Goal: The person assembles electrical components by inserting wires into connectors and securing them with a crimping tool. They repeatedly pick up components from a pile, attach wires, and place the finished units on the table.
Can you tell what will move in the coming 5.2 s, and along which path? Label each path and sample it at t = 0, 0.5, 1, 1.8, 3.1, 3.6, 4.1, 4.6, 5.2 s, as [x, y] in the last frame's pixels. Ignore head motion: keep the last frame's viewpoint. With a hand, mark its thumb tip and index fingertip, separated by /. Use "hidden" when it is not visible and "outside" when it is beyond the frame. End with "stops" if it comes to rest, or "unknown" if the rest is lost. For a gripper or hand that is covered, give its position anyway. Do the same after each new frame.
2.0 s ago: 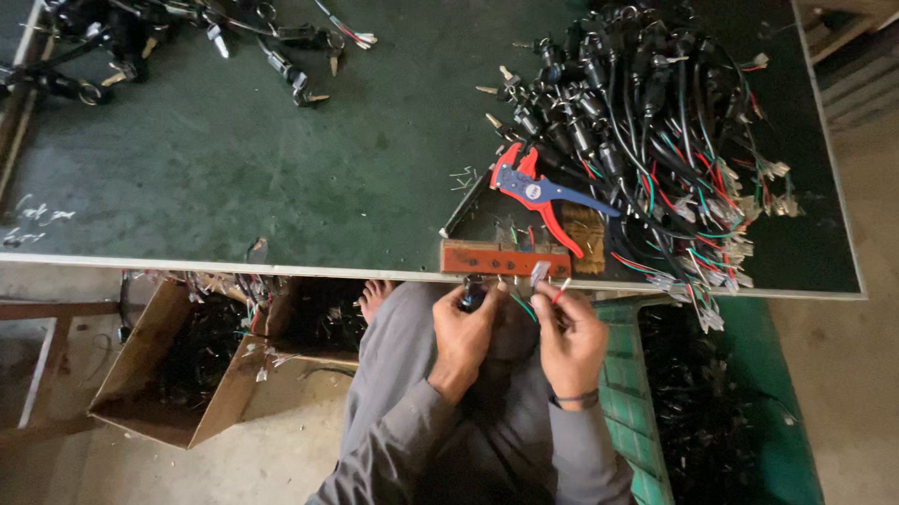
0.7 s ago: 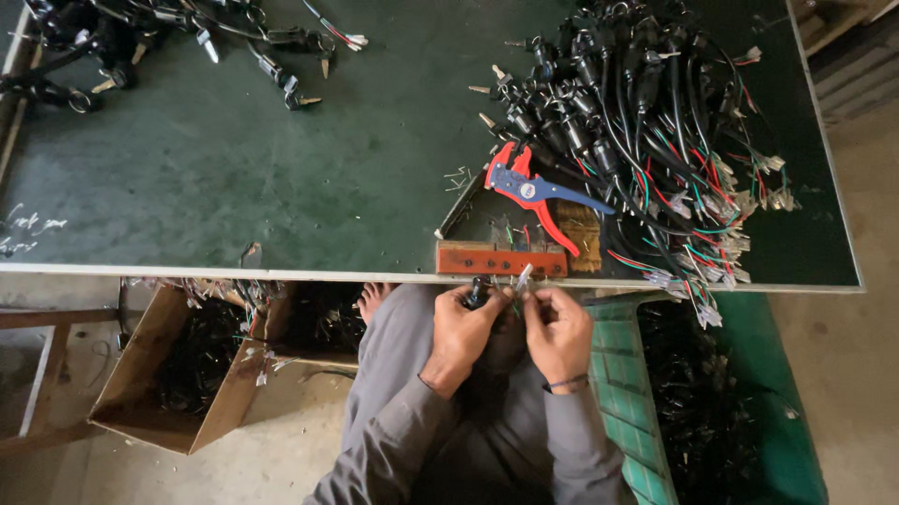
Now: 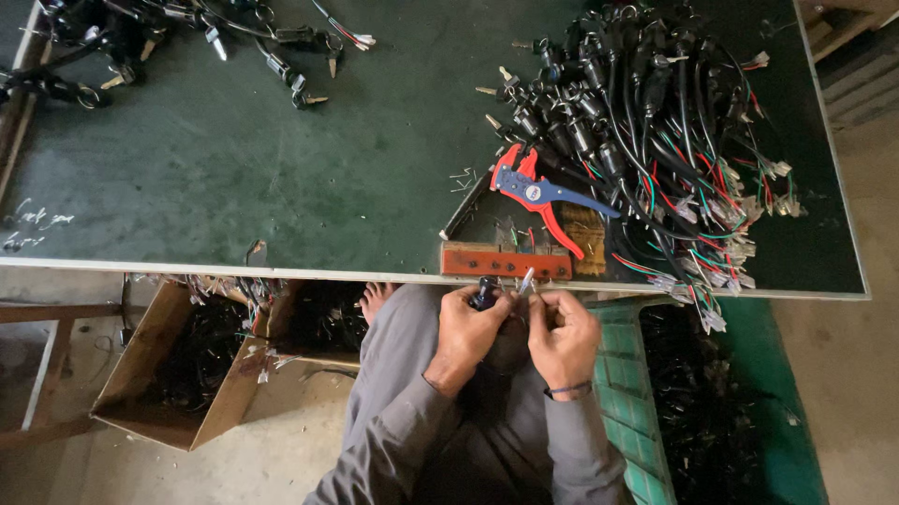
black ignition switch with wires: [486, 296] [481, 297] [477, 298] [480, 298] [514, 386] [520, 417] [472, 366] [491, 368] [512, 382]
small keys on a ring: hidden hidden hidden hidden [542, 414] [551, 430] [621, 415] [560, 388] [544, 394]
left hand: [509, 293]/[505, 305] [507, 294]/[505, 303] [502, 291]/[502, 301] [507, 292]/[505, 296] [510, 413]/[516, 386] [514, 438]/[525, 415] [470, 387]/[497, 357] [499, 389]/[527, 353] [510, 408]/[528, 367]
right hand: [532, 297]/[532, 302] [528, 290]/[530, 297] [544, 271]/[544, 268] [530, 305]/[524, 303] [542, 398]/[538, 401] [548, 446]/[555, 426] [607, 424]/[604, 407] [562, 398]/[555, 376] [544, 399]/[542, 379]

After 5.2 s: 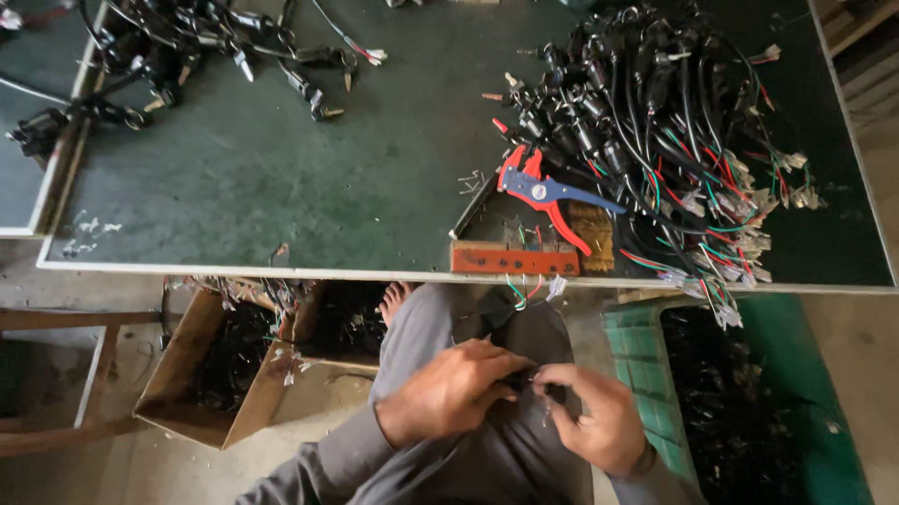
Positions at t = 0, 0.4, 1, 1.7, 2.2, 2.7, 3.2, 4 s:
black ignition switch with wires: [511, 376] [532, 372] [476, 381] hidden hidden hidden hidden hidden
small keys on a ring: [545, 390] [509, 372] [450, 342] hidden hidden hidden hidden hidden
black ignition switch with wires: [302, 87] [302, 87] [302, 87] [302, 87] [302, 87] [318, 109] [347, 227] [347, 227]
black ignition switch with wires: [108, 112] [108, 112] [108, 112] [108, 112] [108, 112] [108, 112] [108, 112] [102, 93]
black ignition switch with wires: hidden hidden hidden [30, 127] [30, 127] [30, 127] [30, 127] [21, 96]
left hand: [509, 401]/[527, 362] [506, 391]/[541, 350] [488, 408]/[472, 363] [494, 398]/[500, 371] [383, 202]/[397, 196] [324, 74]/[305, 73] [243, 59]/[214, 15] [223, 35]/[193, 28]
right hand: [546, 395]/[542, 374] [564, 383]/[554, 405] [500, 450]/[508, 383] [713, 147]/[717, 122] [643, 124]/[682, 90] [641, 124]/[679, 94] [643, 128]/[681, 97] [639, 119]/[672, 94]

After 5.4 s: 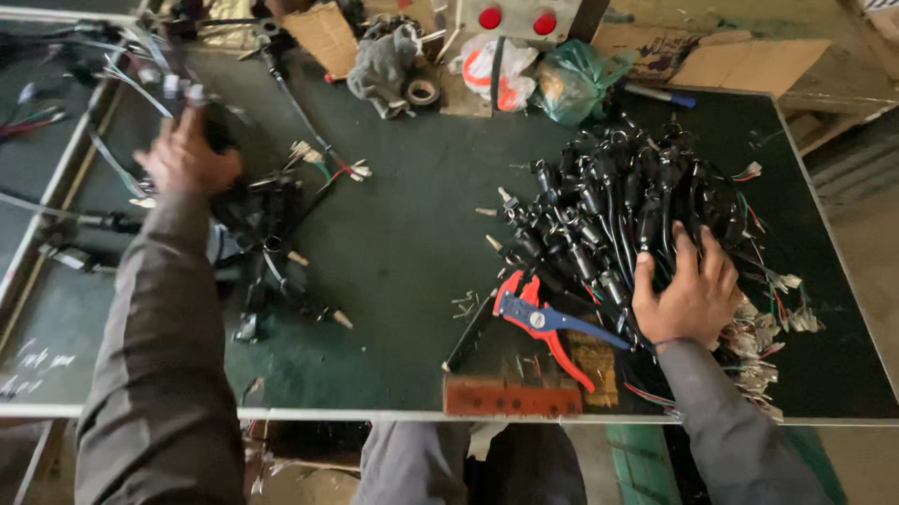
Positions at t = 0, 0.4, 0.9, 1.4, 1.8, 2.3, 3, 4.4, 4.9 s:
black ignition switch with wires: hidden [275, 199] outside outside outside outside outside [468, 493] [469, 491]
black ignition switch with wires: [77, 258] [100, 329] stops
black ignition switch with wires: [115, 222] [106, 282] stops
left hand: [237, 158]/[195, 99] [286, 211]/[284, 188] outside outside outside outside outside [502, 488]/[498, 482] [501, 482]/[498, 476]
right hand: [645, 258]/[677, 229] [654, 259]/[690, 230] outside/[646, 499] outside outside outside outside [524, 477]/[535, 478] [521, 480]/[532, 482]

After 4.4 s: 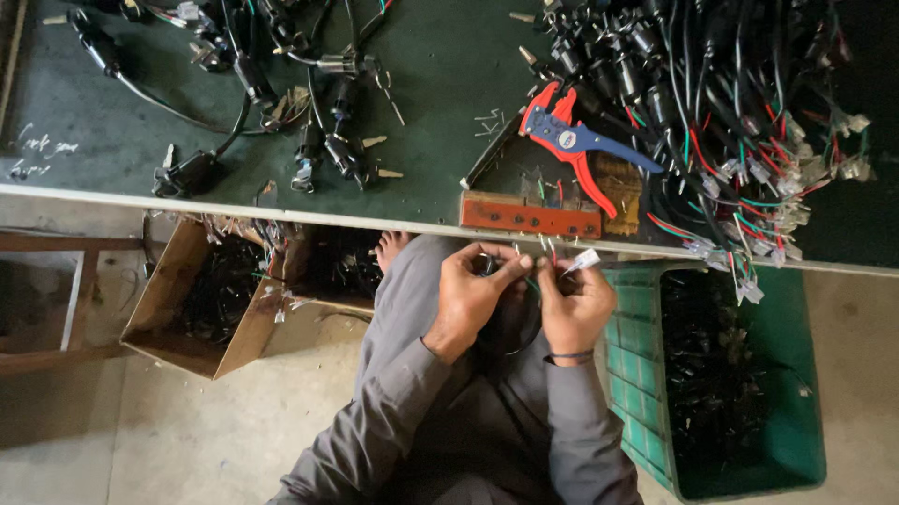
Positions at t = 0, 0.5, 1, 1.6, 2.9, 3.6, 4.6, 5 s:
black ignition switch with wires: [489, 269] [489, 269] [489, 265] [505, 270] [506, 266] stops
left hand: [524, 261]/[519, 259] [522, 261]/[519, 258] [522, 255]/[518, 253] [541, 259]/[538, 272] [542, 253]/[537, 262] [542, 252]/[535, 259] [546, 250]/[544, 259] [546, 249]/[543, 256]
right hand: [545, 261]/[555, 262] [542, 262]/[552, 264] [555, 258]/[557, 250] [568, 263]/[573, 263] [562, 258]/[552, 266] [552, 260]/[540, 262] [560, 264]/[554, 252] [553, 261]/[548, 250]

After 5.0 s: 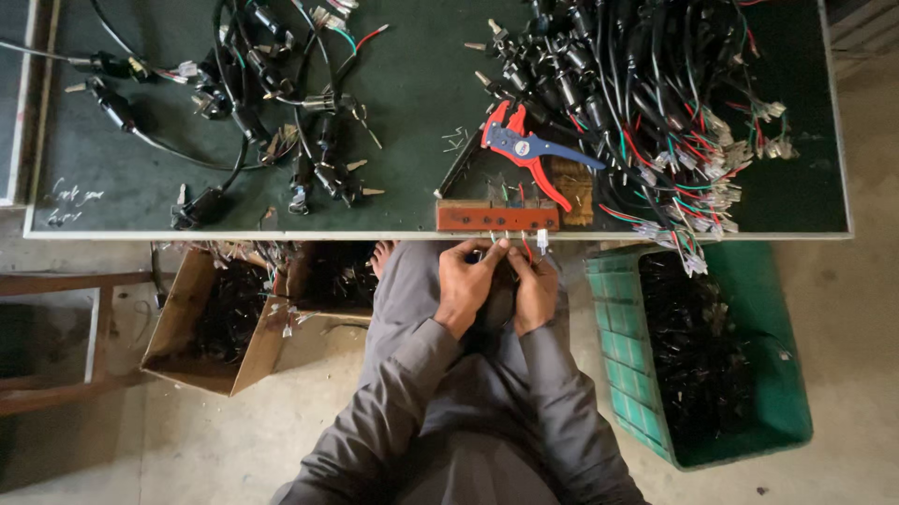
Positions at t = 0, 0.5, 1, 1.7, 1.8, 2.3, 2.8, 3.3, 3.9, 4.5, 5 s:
black ignition switch with wires: [478, 258] [476, 256] [500, 327] [495, 347] [496, 348] [494, 351] [487, 341] [500, 354] [496, 355] [502, 362] [521, 363]
small keys on a ring: hidden hidden [531, 325] [524, 348] [527, 350] [580, 340] [542, 344] [537, 353] [531, 363] [531, 366] [551, 377]
left hand: [504, 242]/[503, 249] [502, 244]/[489, 244] [515, 352]/[522, 305] [499, 365]/[506, 349] [503, 366]/[518, 347] [508, 368]/[516, 334] [499, 359]/[513, 323] [513, 375]/[526, 342] [512, 383]/[524, 345] [511, 382]/[519, 348] [536, 389]/[541, 349]
right hand: [514, 252]/[509, 243] [508, 250]/[502, 252] [542, 277]/[523, 295] [528, 368]/[533, 358] [526, 368]/[532, 351] [606, 331]/[596, 331] [550, 345]/[548, 334] [545, 288]/[536, 283] [516, 252]/[518, 250] [537, 360]/[540, 358] [559, 344]/[537, 367]

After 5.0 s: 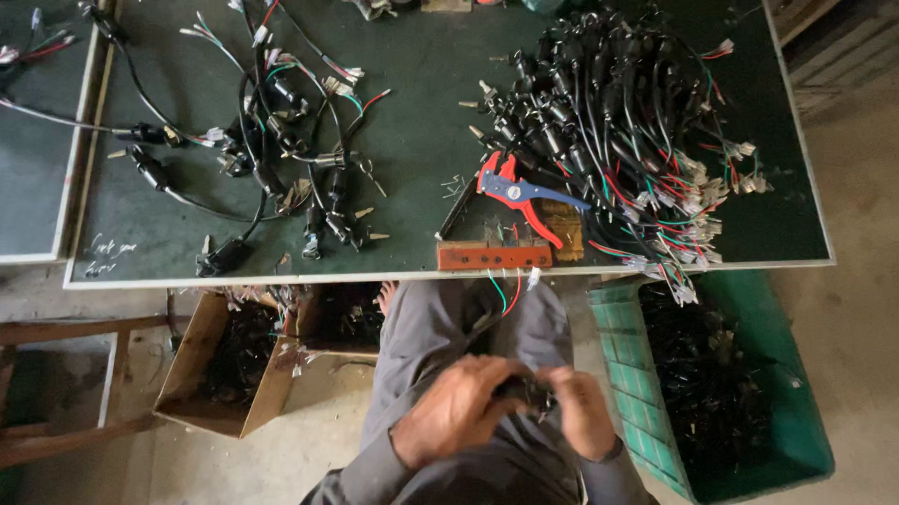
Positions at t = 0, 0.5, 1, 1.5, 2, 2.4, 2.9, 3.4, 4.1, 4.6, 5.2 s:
black ignition switch with wires: [514, 389] [584, 407] hidden hidden hidden hidden hidden hidden hidden hidden hidden
black ignition switch with wires: [267, 178] [267, 178] [267, 178] [250, 169] [468, 355] [439, 346] [462, 353] [458, 354] [458, 352] [462, 354] [466, 355]
left hand: [526, 411]/[529, 373] [491, 378]/[492, 350] [402, 329]/[425, 327] [271, 173]/[237, 167] [451, 358]/[482, 338] [462, 343]/[467, 319] [494, 352]/[485, 347] [493, 346]/[489, 347] [489, 351]/[491, 346] [498, 355]/[499, 349] [500, 355]/[498, 346]
right hand: [552, 370]/[532, 393] [659, 417]/[649, 413] [638, 211]/[636, 206] [533, 385]/[526, 378] [548, 359]/[553, 328] [549, 355]/[527, 357] [524, 354]/[517, 342] [515, 355]/[514, 349] [522, 356]/[521, 346] [515, 364]/[514, 353] [519, 366]/[512, 350]

